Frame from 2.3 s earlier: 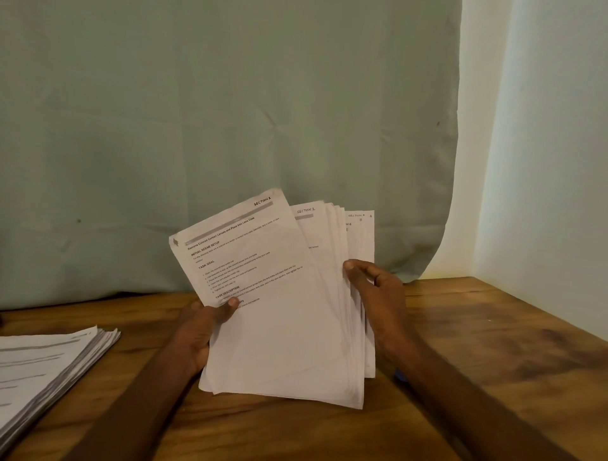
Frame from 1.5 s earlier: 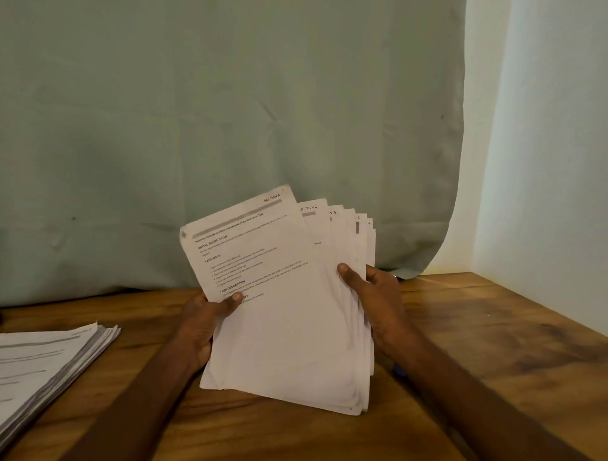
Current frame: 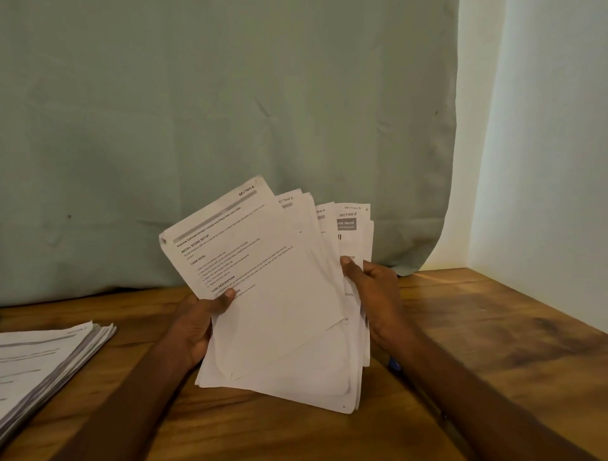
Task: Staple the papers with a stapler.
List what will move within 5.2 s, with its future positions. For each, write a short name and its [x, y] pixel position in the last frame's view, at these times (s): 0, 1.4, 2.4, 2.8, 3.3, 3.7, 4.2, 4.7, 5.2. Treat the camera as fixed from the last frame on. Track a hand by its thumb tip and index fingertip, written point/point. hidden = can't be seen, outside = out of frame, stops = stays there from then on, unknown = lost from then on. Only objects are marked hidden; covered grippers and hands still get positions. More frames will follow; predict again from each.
sheaf of printed papers: [280, 299] [276, 298] [278, 296] [279, 298] [276, 301] [275, 301] [275, 300] [285, 313] [282, 317]
left hand: [235, 295]/[230, 277] [228, 295]/[221, 277] [226, 294]/[222, 276] [223, 296]/[218, 280] [218, 294]/[210, 285] [218, 293]/[212, 286] [217, 292]/[210, 284] [244, 295]/[246, 281] [247, 300]/[253, 282]
right hand: [344, 260]/[339, 256] [362, 261]/[365, 242] [340, 267]/[351, 249] [341, 266]/[353, 247] [348, 263]/[368, 243] [349, 265]/[370, 239] [344, 266]/[372, 232] [337, 264]/[376, 228] [339, 265]/[324, 260]

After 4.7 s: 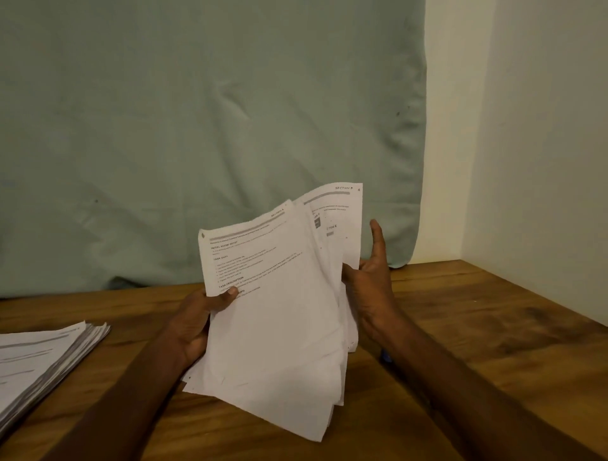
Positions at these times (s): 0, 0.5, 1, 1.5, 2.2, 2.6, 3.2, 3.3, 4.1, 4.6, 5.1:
sheaf of printed papers: [278, 309] [275, 312] [281, 321] [287, 250] [287, 250] [294, 247] [282, 243] [285, 236] [282, 245] [284, 246] [288, 238]
left hand: [237, 292]/[239, 278] [240, 297]/[246, 278] [251, 299]/[249, 269] [249, 239]/[231, 211] [254, 290]/[249, 270] [257, 282]/[254, 257] [256, 283]/[241, 271] [256, 280]/[240, 271] [254, 305]/[235, 289] [262, 313]/[248, 288] [232, 233]/[239, 215]
right hand: [328, 259]/[367, 222] [331, 260]/[315, 255] [331, 256]/[320, 257] [335, 239]/[340, 216] [311, 264]/[318, 250] [317, 262]/[326, 254] [301, 279]/[315, 263] [302, 276]/[314, 260] [307, 332]/[320, 304] [313, 275]/[319, 262] [307, 267]/[311, 252]

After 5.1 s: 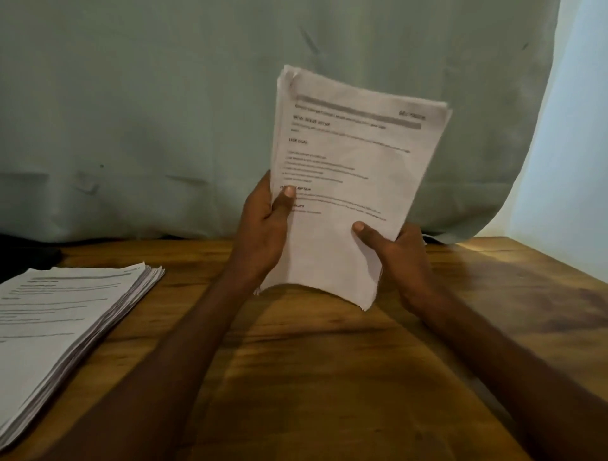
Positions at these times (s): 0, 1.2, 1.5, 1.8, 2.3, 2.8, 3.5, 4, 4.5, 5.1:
sheaf of printed papers: [342, 195] [336, 197] [329, 201] [319, 209] [328, 204] [314, 206] [300, 199] [298, 202] [290, 205] [274, 263]
left hand: [288, 186]/[295, 168] [289, 225]/[291, 209] [294, 232]/[295, 216] [300, 252]/[295, 231] [308, 255]/[300, 237] [289, 267]/[281, 245] [272, 259]/[265, 245] [266, 259]/[263, 250] [268, 264]/[264, 248] [228, 234]/[236, 226]
right hand: [358, 226]/[364, 211] [353, 241]/[360, 227] [351, 246]/[360, 231] [345, 252]/[355, 238] [346, 253]/[356, 237] [331, 269]/[340, 250] [321, 253]/[327, 239] [315, 257]/[318, 247] [327, 235]/[330, 223] [320, 280]/[310, 268]

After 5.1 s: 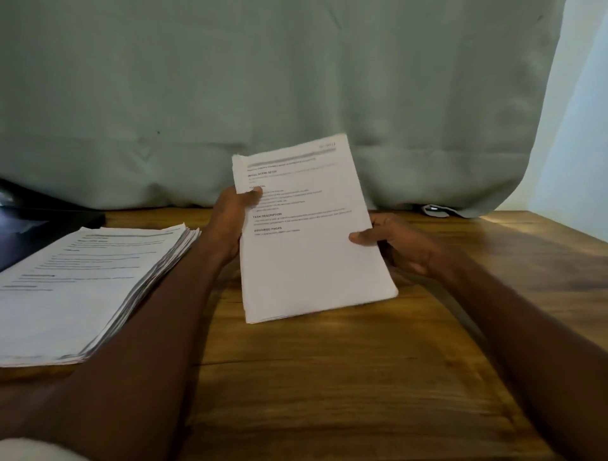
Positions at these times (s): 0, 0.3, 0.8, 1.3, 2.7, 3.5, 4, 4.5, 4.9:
sheaf of printed papers: [306, 223] [330, 270] [336, 286] [333, 281] [330, 169] [334, 256] [327, 275] [340, 293] [352, 304]
small blue and silver stapler: [479, 284] [479, 284] [479, 284] [479, 284] [479, 284] [479, 284] [479, 284] [479, 284] [468, 274]
left hand: [263, 195]/[270, 189] [293, 227]/[304, 222] [278, 206]/[290, 205] [289, 202]/[300, 210] [305, 202]/[301, 185] [304, 234]/[305, 242] [286, 223]/[279, 226] [305, 228]/[298, 233] [310, 227]/[308, 234]
right hand: [350, 238]/[340, 229] [361, 226]/[351, 217] [354, 240]/[342, 228] [358, 235]/[344, 227] [346, 211]/[351, 199] [362, 244]/[357, 229] [356, 262]/[347, 249] [425, 274]/[453, 264] [439, 252]/[448, 241]

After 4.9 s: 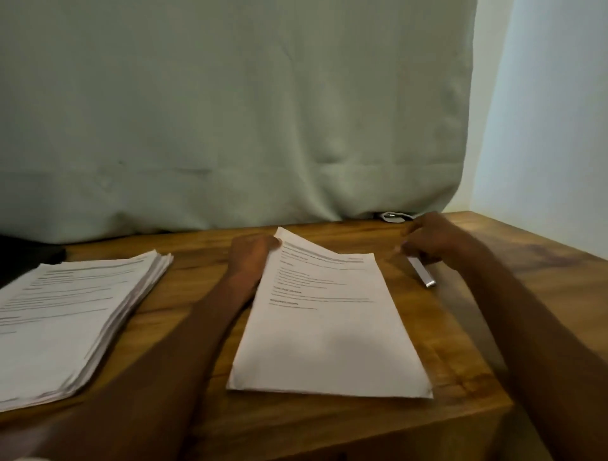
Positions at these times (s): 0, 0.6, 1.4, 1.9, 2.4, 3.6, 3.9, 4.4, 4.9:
sheaf of printed papers: [325, 309] [320, 313] [317, 320] [315, 322] [314, 321] [318, 319] [318, 321] [309, 311] [298, 302]
small blue and silver stapler: [419, 268] [313, 209] [301, 225] [307, 237] [300, 240] [290, 241] [286, 241] [302, 220] [325, 229]
left hand: [280, 241]/[278, 248] [276, 241]/[279, 243] [282, 235]/[283, 236] [284, 241]/[282, 241] [282, 237]/[280, 233] [278, 239]/[276, 238] [277, 238]/[276, 238] [262, 232]/[263, 238] [260, 238]/[245, 227]
right hand: [396, 253]/[403, 242] [298, 216]/[301, 206] [289, 246]/[288, 228] [293, 244]/[289, 233] [295, 250]/[282, 232] [284, 250]/[279, 235] [281, 248]/[279, 235] [294, 223]/[293, 215] [317, 229]/[321, 233]

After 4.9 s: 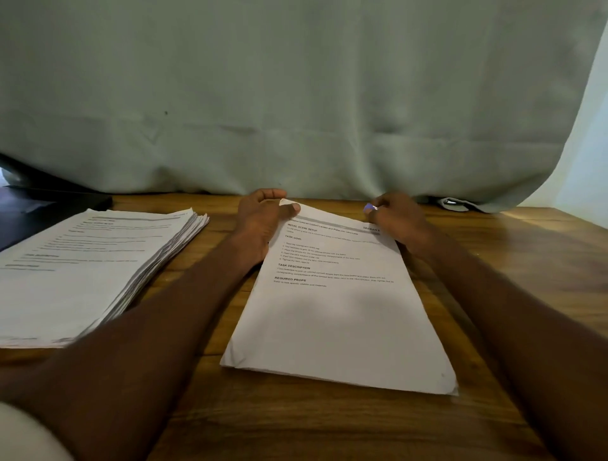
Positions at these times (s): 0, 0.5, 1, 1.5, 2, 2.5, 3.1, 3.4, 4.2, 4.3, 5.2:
sheaf of printed papers: [334, 285] [336, 282] [324, 251] [311, 227] [292, 223] [255, 225] [34, 274] [58, 264] [106, 260] [108, 259] [288, 241]
thick stack of printed papers: [90, 261] [90, 261] [90, 261] [90, 261] [90, 261] [90, 261] [90, 261] [90, 261] [130, 308] [132, 309] [296, 283]
small blue and silver stapler: [374, 209] [432, 249] [427, 245] [423, 242] [418, 238] stops
left hand: [302, 209]/[287, 196] [295, 214]/[287, 199] [265, 189]/[253, 180] [284, 208]/[281, 202] [252, 216]/[250, 214] [200, 203]/[191, 194] outside outside [45, 251]/[19, 258] [48, 252]/[15, 264] [230, 227]/[225, 219]
right hand: [365, 208]/[370, 213] [402, 249]/[420, 235] [340, 200]/[351, 206] [347, 200]/[345, 203] [331, 225]/[326, 218] [296, 217]/[294, 209] [123, 258]/[139, 237] [144, 249]/[157, 230] [159, 246]/[177, 236] [161, 249]/[180, 237] [336, 231]/[349, 223]

